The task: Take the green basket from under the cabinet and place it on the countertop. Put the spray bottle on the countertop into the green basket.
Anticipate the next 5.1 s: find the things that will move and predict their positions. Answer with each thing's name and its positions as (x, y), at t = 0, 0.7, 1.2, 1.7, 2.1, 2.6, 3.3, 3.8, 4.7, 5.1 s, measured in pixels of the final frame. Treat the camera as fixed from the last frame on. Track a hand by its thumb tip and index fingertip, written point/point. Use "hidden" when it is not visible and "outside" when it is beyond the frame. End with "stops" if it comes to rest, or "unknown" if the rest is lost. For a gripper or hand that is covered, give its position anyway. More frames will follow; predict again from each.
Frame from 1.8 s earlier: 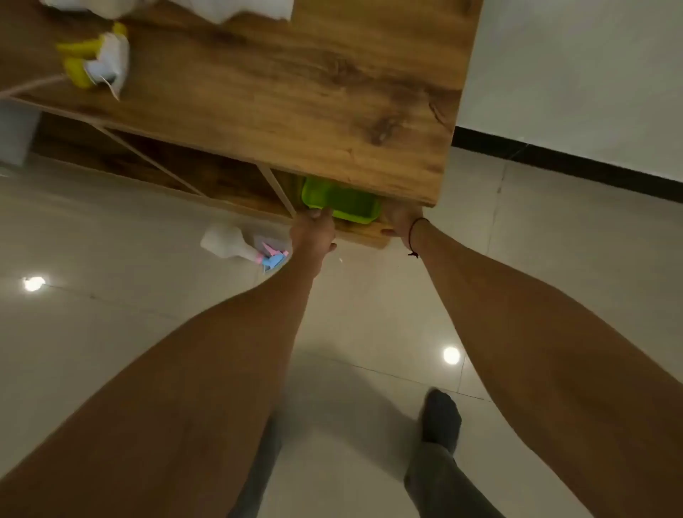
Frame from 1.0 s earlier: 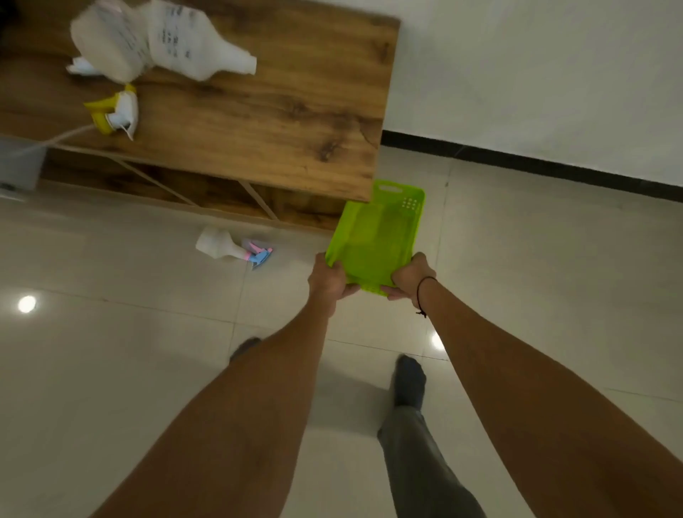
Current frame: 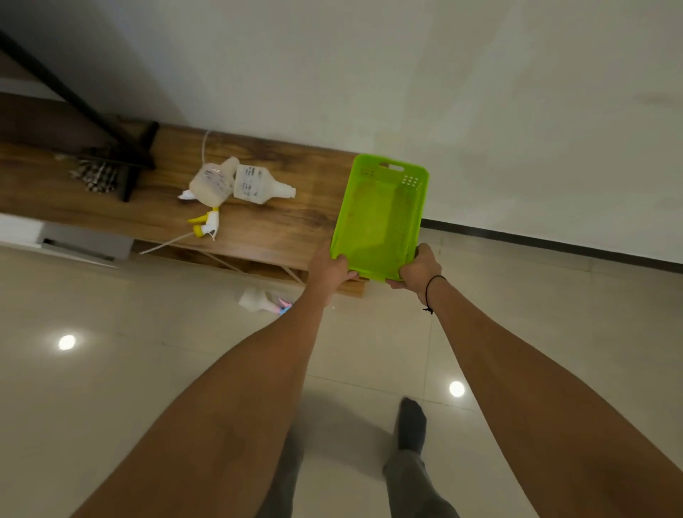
green plastic basket: (381, 217) (347, 198) (334, 197) stops
translucent bottle (red-collar sprayer body): (259, 185) (259, 185) (259, 185) (259, 185) (254, 187) (245, 164) (174, 190) (172, 204) (224, 186) (229, 183)
white spray head with red collar: (188, 194) (188, 194) (188, 194) (188, 194) (188, 194) (188, 194) (188, 194) (168, 177) (212, 21) (220, 32)
left hand: (340, 260)/(340, 241) (320, 239)/(311, 232) (285, 213)/(273, 210) (244, 210)/(227, 194) (241, 198)/(223, 171) (240, 189)/(221, 140) (164, 192)/(131, 172) (163, 208)/(131, 186) (222, 190)/(192, 162) (229, 188)/(199, 160)
right hand: (402, 275)/(407, 256) (367, 244)/(376, 238) (327, 203)/(334, 196) (259, 205)/(266, 177) (245, 208)/(252, 163) (208, 168)/(225, 152) (188, 167)/(177, 164) (190, 172)/(185, 169) (214, 44)/(225, 45) (221, 59)/(229, 59)

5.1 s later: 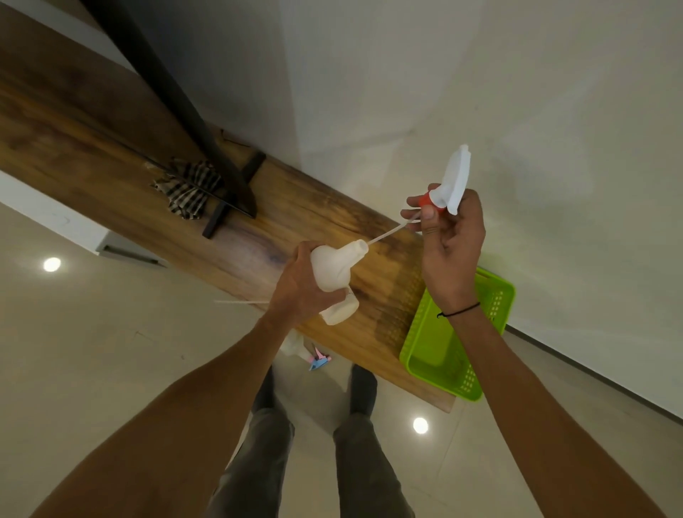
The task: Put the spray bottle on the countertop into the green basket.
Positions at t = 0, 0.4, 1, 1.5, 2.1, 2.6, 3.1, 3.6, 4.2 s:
translucent bottle (red-collar sprayer body): (335, 265) (354, 256) (366, 254) (371, 260) (374, 250) (376, 255) (383, 262) (469, 293) (457, 284)
white spray head with red collar: (450, 185) (407, 216) (423, 220) (428, 228) (459, 222) (467, 229) (480, 250) (560, 298) (501, 290)
left hand: (350, 296)/(322, 247) (370, 289)/(346, 236) (384, 285)/(356, 233) (390, 293)/(362, 239) (362, 246)/(376, 253) (369, 250)/(374, 244) (383, 252)/(384, 253) (458, 289)/(455, 296) (457, 296)/(462, 303)
right hand: (430, 205)/(434, 198) (394, 234)/(396, 224) (396, 235)/(406, 233) (400, 246)/(410, 238) (429, 238)/(431, 228) (438, 245)/(438, 237) (449, 264)/(451, 252) (527, 302)/(542, 299) (486, 301)/(503, 289)

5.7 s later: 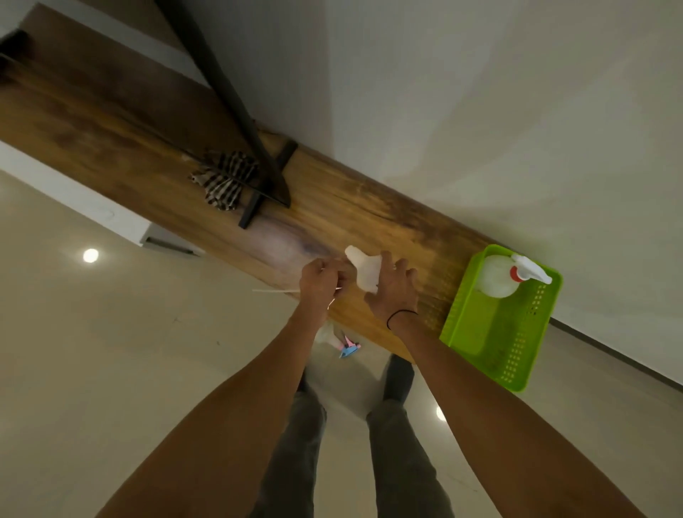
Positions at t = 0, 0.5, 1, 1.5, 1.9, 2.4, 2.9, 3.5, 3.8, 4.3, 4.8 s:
translucent bottle (yellow sprayer body): (367, 270) (317, 257) (282, 270) (300, 271) (331, 267) (361, 269) (365, 270) (390, 263) (400, 260) (402, 266) (400, 274)
yellow and white spray head: (333, 296) (325, 292) (316, 289) (397, 252) (463, 222) (461, 225) (495, 213) (443, 230) (443, 239) (447, 227) (445, 234)
left hand: (342, 265)/(345, 269) (344, 259)/(308, 249) (306, 275)/(274, 256) (321, 285)/(292, 253) (344, 297)/(320, 251) (364, 299)/(351, 250) (368, 298)/(353, 250) (390, 294)/(382, 242) (400, 290)/(394, 238) (404, 300)/(399, 245) (394, 306)/(400, 256)
right hand: (368, 298)/(384, 256) (316, 295)/(344, 253) (318, 300)/(318, 273) (399, 275)/(387, 245) (460, 241)/(448, 213) (468, 244)/(449, 221) (496, 233)/(481, 206) (450, 249)/(430, 224) (425, 254)/(424, 233) (430, 259)/(423, 241) (430, 264)/(426, 248)

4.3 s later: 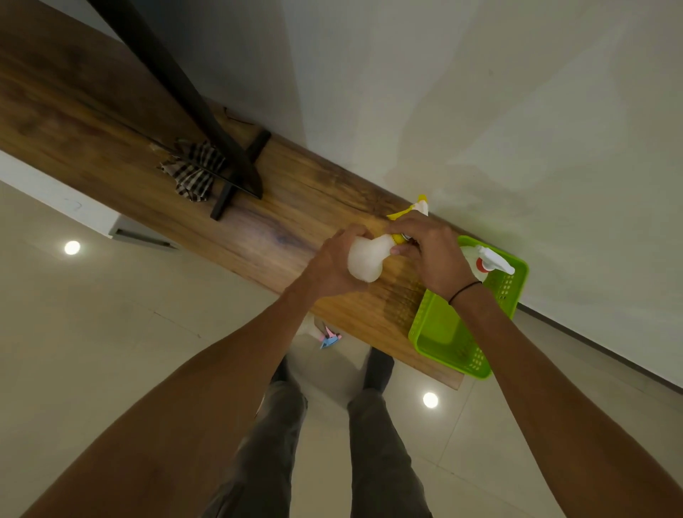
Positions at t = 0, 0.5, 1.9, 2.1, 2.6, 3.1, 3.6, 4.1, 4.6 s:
translucent bottle (yellow sprayer body): (367, 257) (365, 265) (365, 250) (364, 247) (364, 243) (360, 248) (358, 241) stops
yellow and white spray head: (411, 218) (410, 226) (428, 232) (432, 237) (427, 237) (430, 240) (423, 239) stops
left hand: (371, 291)/(367, 237) (361, 297)/(368, 247) (352, 229)/(361, 243) (361, 245)/(356, 235) (343, 223)/(349, 225) (354, 272)/(358, 231) (353, 229)/(350, 219) (355, 236)/(345, 219) (356, 241)/(344, 218)
right hand: (395, 250)/(388, 232) (394, 255)/(390, 239) (411, 250)/(409, 228) (418, 251)/(416, 235) (410, 253)/(414, 237) (408, 244)/(415, 239) (405, 252)/(414, 236) (401, 249)/(411, 238) (399, 233)/(412, 241)

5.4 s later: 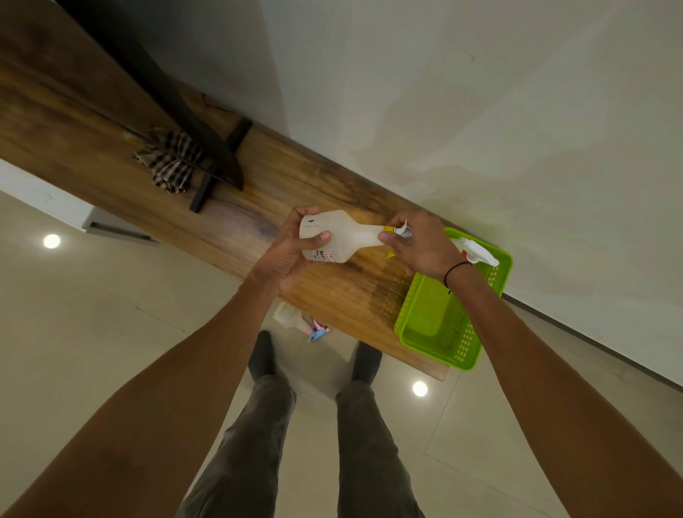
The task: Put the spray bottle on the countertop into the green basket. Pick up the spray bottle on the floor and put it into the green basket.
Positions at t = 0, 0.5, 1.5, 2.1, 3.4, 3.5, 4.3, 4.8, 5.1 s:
translucent bottle (yellow sprayer body): (334, 236) (336, 241) (408, 285) (456, 307) (460, 298) stops
yellow and white spray head: (399, 232) (396, 233) (492, 302) (511, 330) (507, 310) stops
spray bottle with blue and pink head: (297, 319) (297, 319) (297, 319) (297, 319) (297, 319) (297, 319) (297, 319) (297, 319) (264, 337)
left hand: (329, 239)/(321, 214) (326, 216)/(329, 224) (397, 263)/(394, 276) (444, 314)/(444, 312) (384, 326)/(383, 327) (361, 330)/(360, 328) (281, 338)/(284, 336) (281, 324)/(280, 317) (284, 316)/(277, 306)
right hand: (380, 233)/(391, 232) (378, 233)/(389, 236) (475, 310)/(487, 297) (517, 333)/(517, 328) (408, 336)/(422, 325) (381, 341)/(393, 330) (295, 346)/(299, 335) (290, 334)/(297, 317) (294, 328)/(301, 302)

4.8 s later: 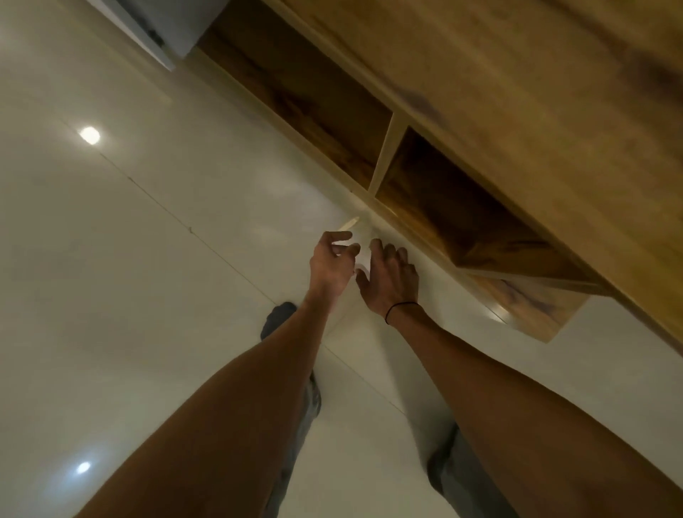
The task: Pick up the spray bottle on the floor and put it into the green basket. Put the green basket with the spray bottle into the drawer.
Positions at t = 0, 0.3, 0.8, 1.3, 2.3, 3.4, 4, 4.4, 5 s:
spray bottle with blue and pink head: (352, 240) (357, 236) (358, 241) (408, 266) hidden hidden outside outside outside
left hand: (350, 248)/(349, 237) (353, 240)/(342, 224) (363, 228)/(329, 224) (436, 217)/(344, 225) unknown
right hand: (359, 272)/(377, 246) (361, 267)/(384, 226) (360, 275)/(388, 223) (410, 348)/(472, 215) unknown

